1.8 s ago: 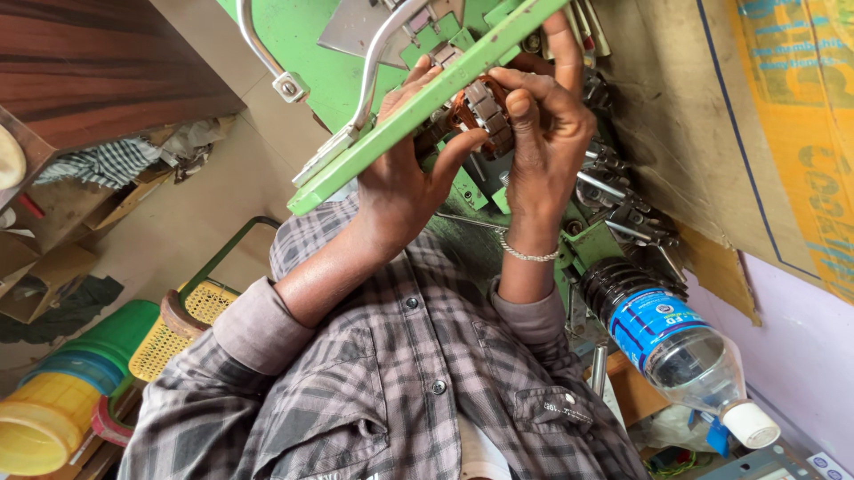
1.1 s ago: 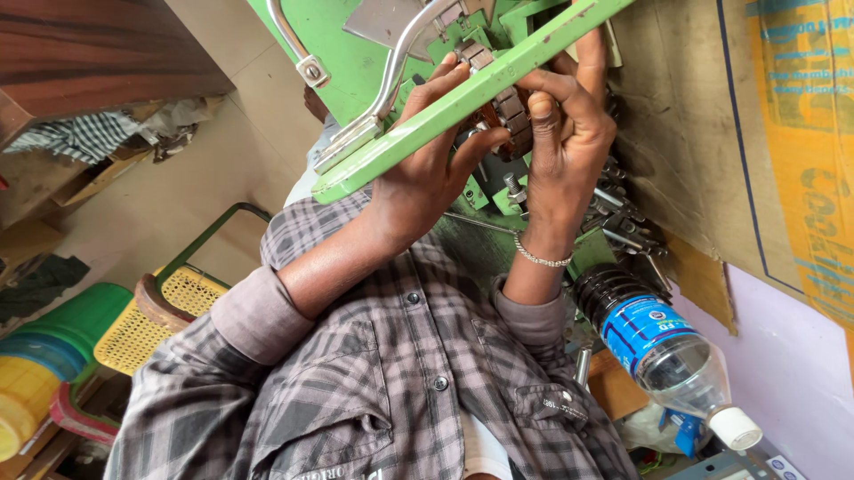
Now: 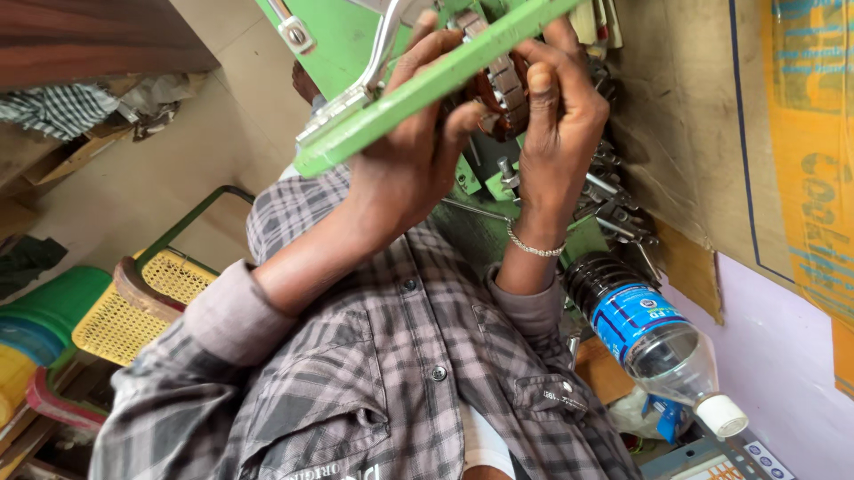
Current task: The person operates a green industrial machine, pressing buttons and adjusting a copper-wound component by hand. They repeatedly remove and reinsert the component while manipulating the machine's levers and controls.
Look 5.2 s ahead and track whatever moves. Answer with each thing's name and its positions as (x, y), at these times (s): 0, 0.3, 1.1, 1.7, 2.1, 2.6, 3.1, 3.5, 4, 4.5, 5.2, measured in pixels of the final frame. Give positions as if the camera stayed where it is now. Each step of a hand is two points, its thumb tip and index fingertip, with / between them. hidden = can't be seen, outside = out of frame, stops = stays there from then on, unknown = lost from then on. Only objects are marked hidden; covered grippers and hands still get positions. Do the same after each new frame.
copper-wound motor stator: (494, 80) (484, 81) (492, 84) (498, 87) (492, 81) (488, 65) (498, 62) (505, 69) (498, 69) (504, 72) (507, 65)
left hand: (479, 110)/(453, 51) (448, 97)/(420, 47) (435, 118)/(458, 64) (429, 140)/(478, 97) (493, 140)/(529, 55) (494, 118)/(512, 38) (502, 95)/(533, 24) (471, 86)/(448, 36) (443, 77)/(439, 78) (461, 96)/(462, 68) (489, 86)/(456, 21)
right hand: (537, 64)/(522, 45) (527, 66)/(505, 40) (526, 51)/(522, 55) (533, 65)/(512, 51) (535, 69)/(509, 48) (537, 59)/(520, 41) (546, 52)/(526, 37) (556, 61)/(526, 50) (546, 53)/(528, 57) (547, 57)/(523, 72) (544, 52)/(523, 65)

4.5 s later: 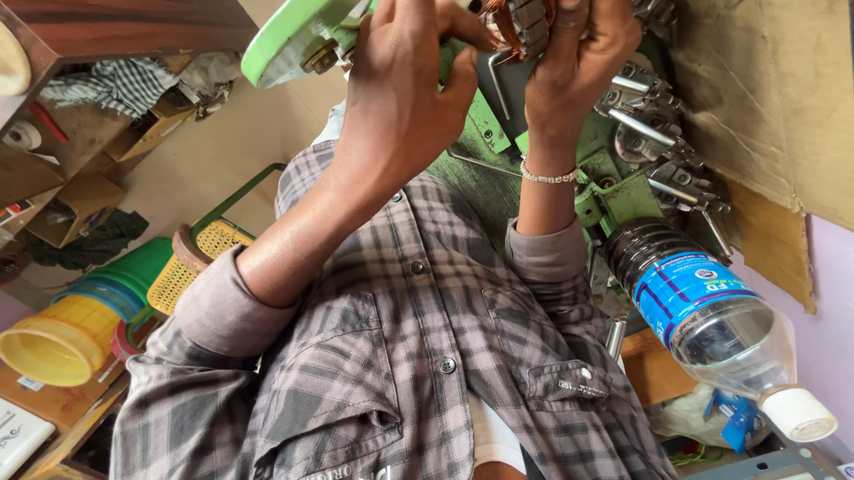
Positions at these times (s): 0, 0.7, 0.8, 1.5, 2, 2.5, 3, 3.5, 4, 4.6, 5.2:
copper-wound motor stator: (518, 16) (521, 7) (519, 8) (517, 11) (517, 7) (515, 12) (512, 11) (509, 3) outside (510, 2) outside
left hand: (465, 48)/(460, 14) (498, 34)/outside (494, 29)/outside (461, 43)/outside (471, 49)/outside (456, 42)/(477, 13) (478, 68)/outside (484, 51)/(492, 18) (497, 22)/outside outside (461, 41)/outside
right hand: outside/(548, 15) outside/(548, 6) outside/(547, 5) outside/(547, 1) outside outside/(555, 2) outside/(548, 5) outside outside outside outside

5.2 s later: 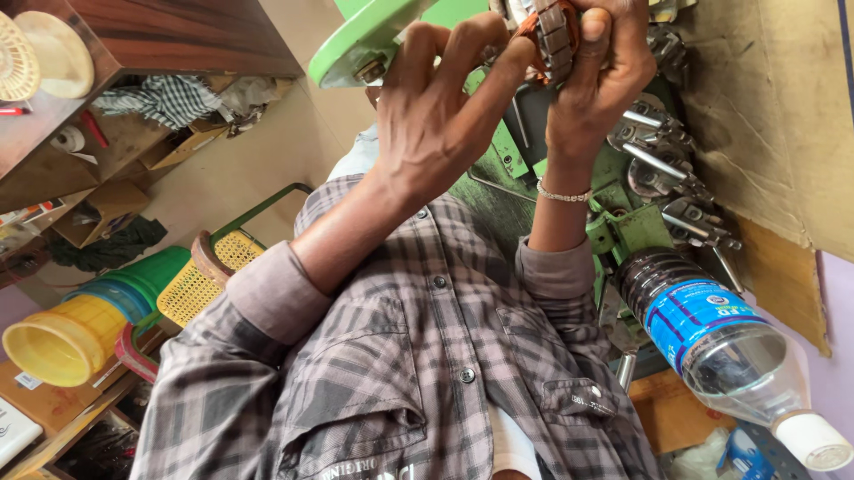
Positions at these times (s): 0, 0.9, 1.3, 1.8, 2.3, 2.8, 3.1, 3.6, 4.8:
copper-wound motor stator: (547, 32) (555, 39) (534, 32) (529, 37) (546, 26) (542, 35) (535, 33) (538, 31) (552, 30)
left hand: (499, 74)/(524, 37) (538, 45)/(509, 37) (522, 89)/(506, 34) (513, 62)/(502, 47) (517, 26)/(508, 37) (487, 63)/(518, 25) (485, 81)/(516, 46) (501, 59)/(507, 42) (524, 43)/(512, 40)
right hand: (595, 21)/(569, 12) (610, 22)/(583, 29) (588, 22)/(562, 0) (587, 27)/(561, 6) (604, 6)/outside (596, 23)/(567, 3) (589, 22)/(564, 0) (589, 15)/(563, 2) (607, 16)/outside

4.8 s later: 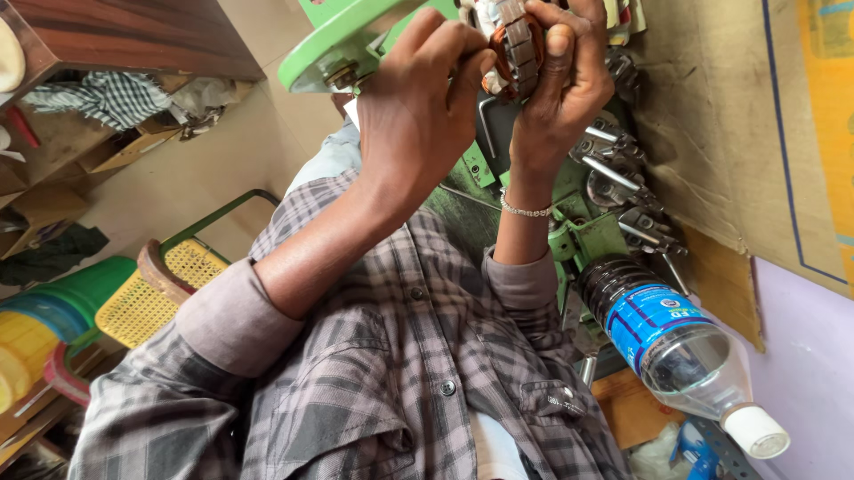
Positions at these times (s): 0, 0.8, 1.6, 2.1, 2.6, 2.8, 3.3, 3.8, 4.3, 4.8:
copper-wound motor stator: (510, 45) (497, 48) (487, 46) (495, 45) (495, 42) (502, 35) (488, 41) (491, 48) (484, 54) (483, 55)
left hand: (484, 57)/(471, 53) (454, 94)/(457, 70) (444, 69)/(461, 40) (456, 75)/(472, 63) (468, 67)/(454, 68) (471, 48)/(457, 56) (426, 84)/(453, 73) (443, 77)/(469, 60) (434, 67)/(457, 38) (460, 55)/(446, 36)
right hand: (562, 35)/(531, 13) (551, 35)/(521, 19) (542, 32)/(514, 18) (562, 71)/(527, 31) (550, 56)/(526, 22) (554, 46)/(525, 19) (538, 49)/(513, 30) (529, 40)/(506, 26) (527, 37)/(510, 52) (525, 41)/(511, 50)

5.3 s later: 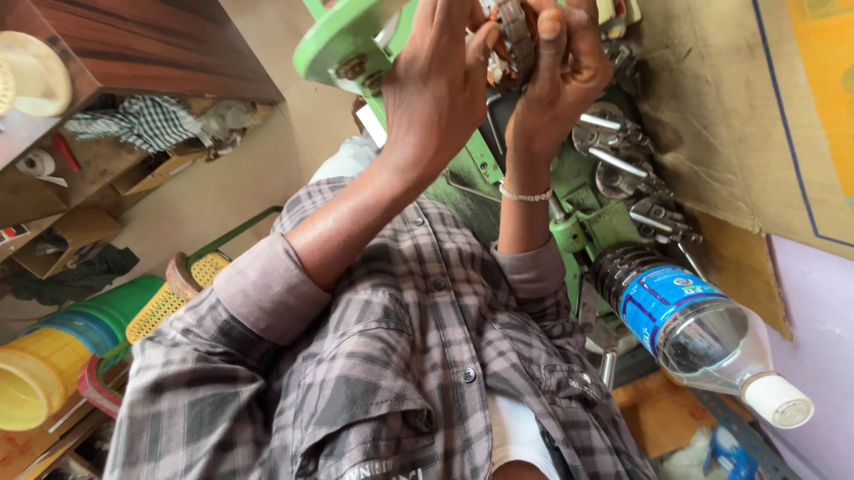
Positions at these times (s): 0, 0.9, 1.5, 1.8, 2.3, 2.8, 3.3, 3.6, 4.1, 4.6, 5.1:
copper-wound motor stator: (510, 40) (516, 39) (522, 8) (526, 8) (572, 0) outside (576, 9) (577, 5) (572, 2) outside (573, 15)
left hand: (489, 31)/(470, 15) (482, 35)/outside unknown
right hand: (554, 16)/(529, 18) (559, 14)/outside (580, 51)/outside (525, 56)/outside (558, 32)/(605, 2) (569, 17)/(609, 1) (559, 0)/outside (561, 4)/outside (543, 10)/outside (509, 22)/outside (559, 8)/outside

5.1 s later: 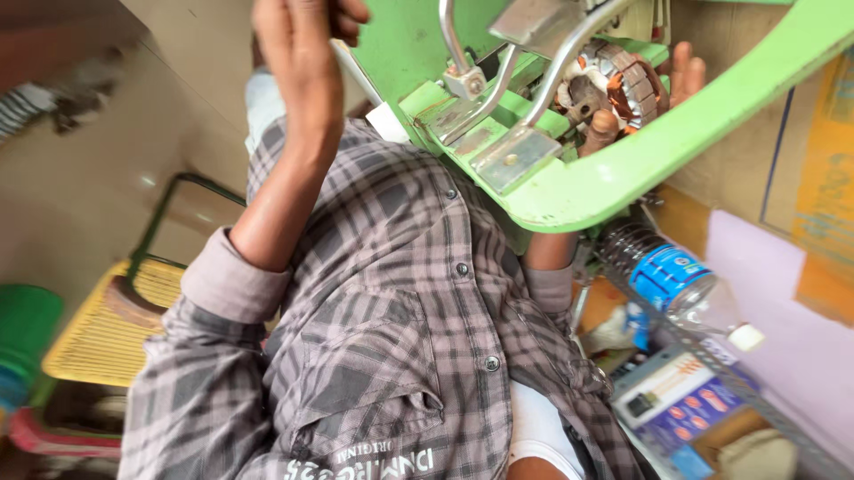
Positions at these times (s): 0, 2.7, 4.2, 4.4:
copper-wound motor stator: (617, 88) hidden (615, 48) (620, 37)
left hand: outside (510, 88)/(525, 81) (566, 53)/(561, 42) (573, 45)/(570, 27)
right hand: (610, 91)/(668, 52) (569, 243)/(565, 234) (684, 72)/(669, 54) (625, 73)/(615, 56)

